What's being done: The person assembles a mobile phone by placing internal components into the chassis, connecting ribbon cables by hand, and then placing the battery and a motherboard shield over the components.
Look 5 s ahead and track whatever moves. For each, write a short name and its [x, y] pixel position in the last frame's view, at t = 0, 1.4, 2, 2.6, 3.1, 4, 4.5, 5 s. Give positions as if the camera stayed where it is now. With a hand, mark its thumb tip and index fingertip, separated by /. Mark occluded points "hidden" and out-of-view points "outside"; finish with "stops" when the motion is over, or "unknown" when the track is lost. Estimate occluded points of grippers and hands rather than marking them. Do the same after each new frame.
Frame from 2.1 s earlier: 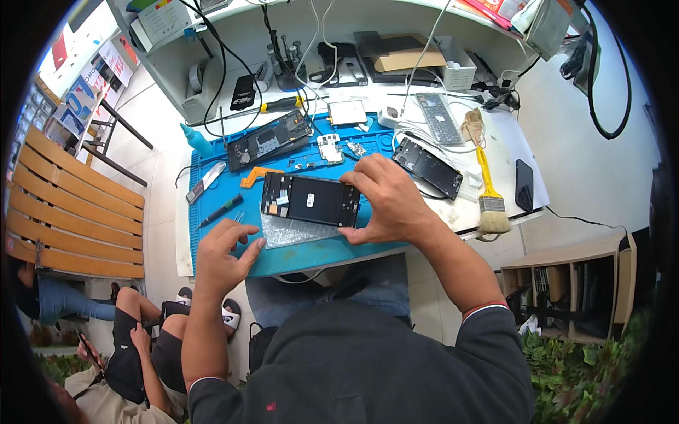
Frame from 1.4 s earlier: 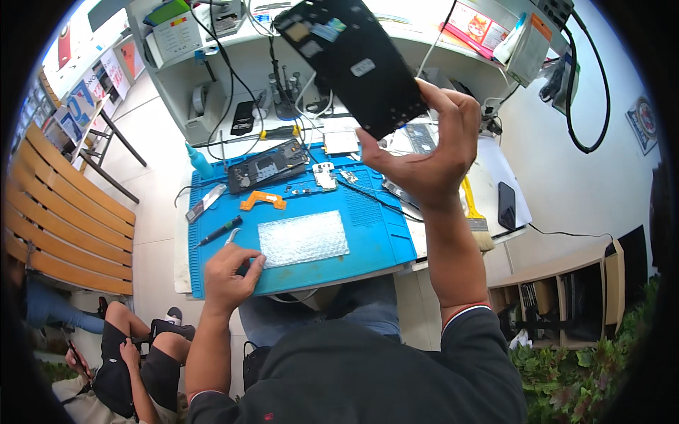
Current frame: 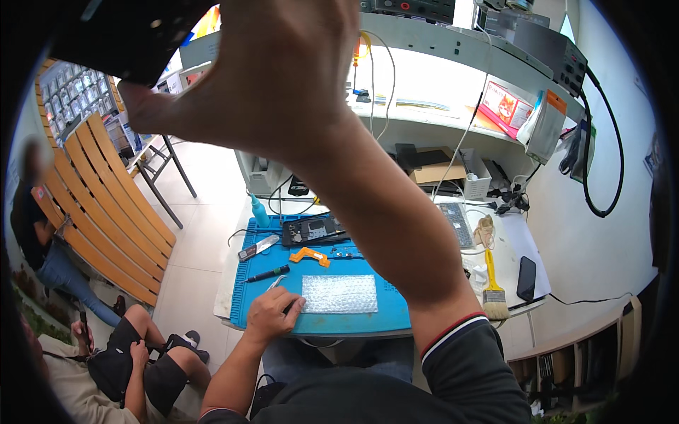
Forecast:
black phone chassis: [122, 30] hidden [92, 57] [339, 288] [335, 294] [341, 295] stops
left hand: [302, 301]/[298, 301] [305, 300]/[299, 300] [303, 300]/[298, 300] [290, 301]/[285, 294] [309, 313]/[317, 264] [306, 312]/[318, 261] [306, 311]/[320, 258] [327, 260]/[328, 249]
right hand: [173, 37]/outside [111, 57]/[119, 8] [152, 59]/outside [367, 309]/[370, 273] [364, 320]/[360, 266] [371, 313]/[370, 270] [360, 311]/[358, 270] [368, 302]/[376, 284]

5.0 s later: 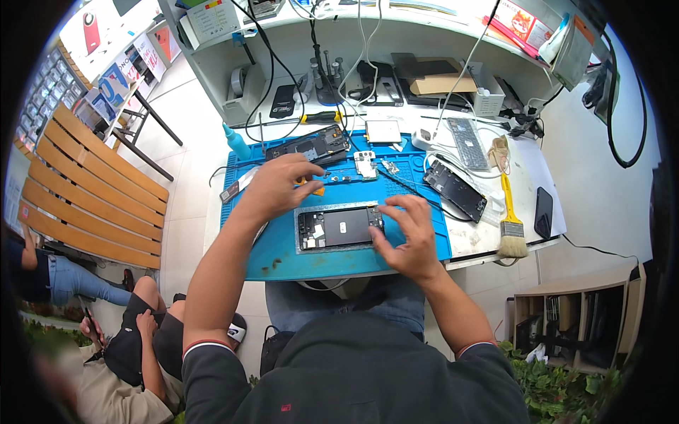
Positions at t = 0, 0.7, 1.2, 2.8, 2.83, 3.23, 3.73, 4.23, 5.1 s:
small black earpiece speaker: hidden [319, 169] [306, 254] [303, 232] stops
left hand: [319, 187]/[320, 174] [317, 181]/[322, 172] [297, 256]/[298, 247] [295, 238]/[293, 229] [295, 239]/[293, 229] [298, 238]/[295, 228] [297, 246]/[295, 238] [297, 239]/[295, 230] [297, 238]/[293, 230]
right hand: [372, 234]/[379, 213] [382, 227]/[386, 216] [309, 273]/[310, 256] [327, 245]/[313, 228] [327, 245]/[312, 228] [328, 248]/[311, 230] [328, 250]/[309, 235] stops

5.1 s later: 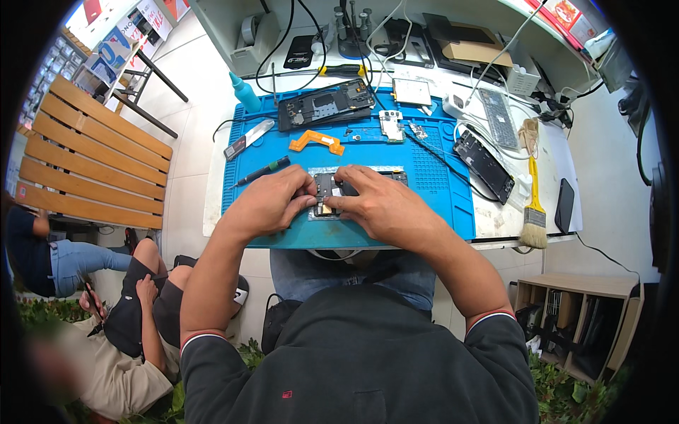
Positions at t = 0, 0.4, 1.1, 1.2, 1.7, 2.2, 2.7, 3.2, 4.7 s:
tiny camera module: hidden hidden hidden hidden [354, 137] [346, 131] [332, 175] [340, 191] [334, 179]
left hand: [309, 202]/[306, 192] [311, 202]/[307, 194] [313, 212]/[316, 205] [315, 209]/[312, 204] [351, 139]/[351, 133] [342, 136]/[338, 129] [325, 177]/[330, 170] [339, 193]/[344, 150] [333, 178]/[331, 150]
right hand: [345, 217]/[326, 202] [345, 217]/[326, 202] [353, 217]/[328, 194] [357, 219]/[339, 178] [400, 221]/[407, 151] [402, 219]/[411, 155] [373, 200]/[376, 166] [348, 201]/[338, 186] [358, 218]/[353, 166]

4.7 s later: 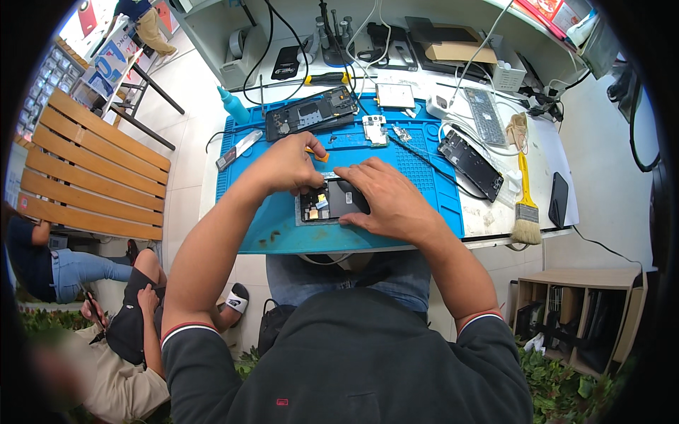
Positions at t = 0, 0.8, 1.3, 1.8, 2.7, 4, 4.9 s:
tiny vibration motor: hidden hidden hidden hidden hidden [408, 140] [400, 121]
left hand: [320, 185]/[318, 157] [306, 196]/[319, 187] [308, 198]/[320, 188] [308, 200]/[321, 191] [325, 144]/[320, 141] [326, 147]/[322, 142] [329, 140]/[323, 135]
right hand: [346, 222]/[338, 172] [347, 222]/[341, 173] [346, 221]/[341, 174] [347, 221]/[341, 172] [392, 209]/[401, 170] [408, 150]/[410, 136] [403, 129]/[407, 122]

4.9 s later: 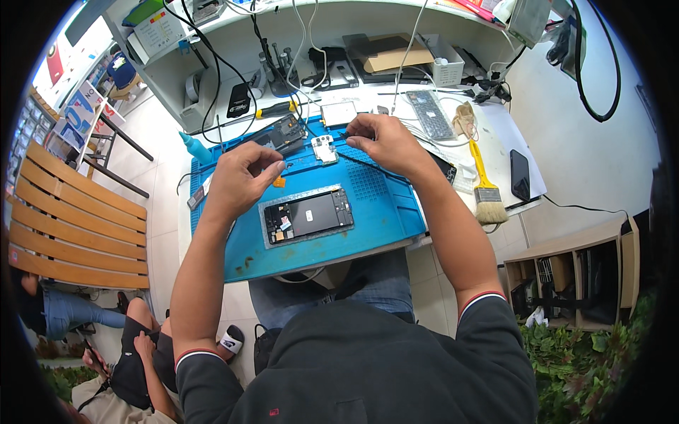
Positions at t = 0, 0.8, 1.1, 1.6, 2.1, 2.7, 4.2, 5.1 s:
small blue circuit board with antenna wire: [295, 171] [317, 164] [326, 159] [327, 176] [313, 175] [298, 184] [294, 190] [338, 204]
tiny vibration motor: [346, 137] [356, 154] [352, 165] [345, 179] [340, 191] [340, 194] [339, 200] hidden
left hand: [282, 167]/[276, 163] [312, 166]/[301, 152] [312, 164]/[303, 153] [322, 176]/[318, 164] [303, 170]/[302, 166] [289, 179]/[287, 175] [285, 183]/[283, 179] [331, 193]/[327, 193]
right hand: [349, 143]/[352, 136] [355, 159]/[357, 149] [327, 173]/[323, 171] [334, 178]/[330, 178] [341, 193]/[336, 187] [340, 197]/[339, 193] [346, 203]/[346, 200] [345, 218]/[339, 191]

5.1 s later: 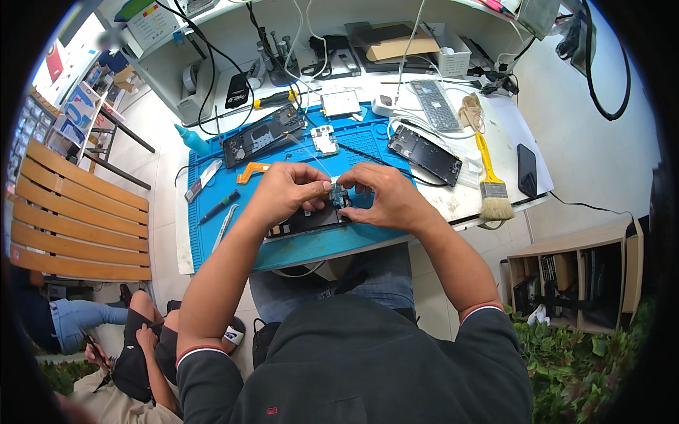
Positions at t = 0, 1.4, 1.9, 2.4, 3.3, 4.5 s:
left hand: [331, 185]/[328, 185] [322, 179]/[324, 174] [320, 179]/[323, 174] [324, 180]/[323, 174] [316, 194]/[325, 184] [324, 212]/[334, 204]
right hand: [346, 212]/[341, 184] [350, 216]/[347, 187] [350, 217]/[345, 186] [349, 199]/[345, 183] [351, 207]/[351, 194] [347, 207]/[346, 201]

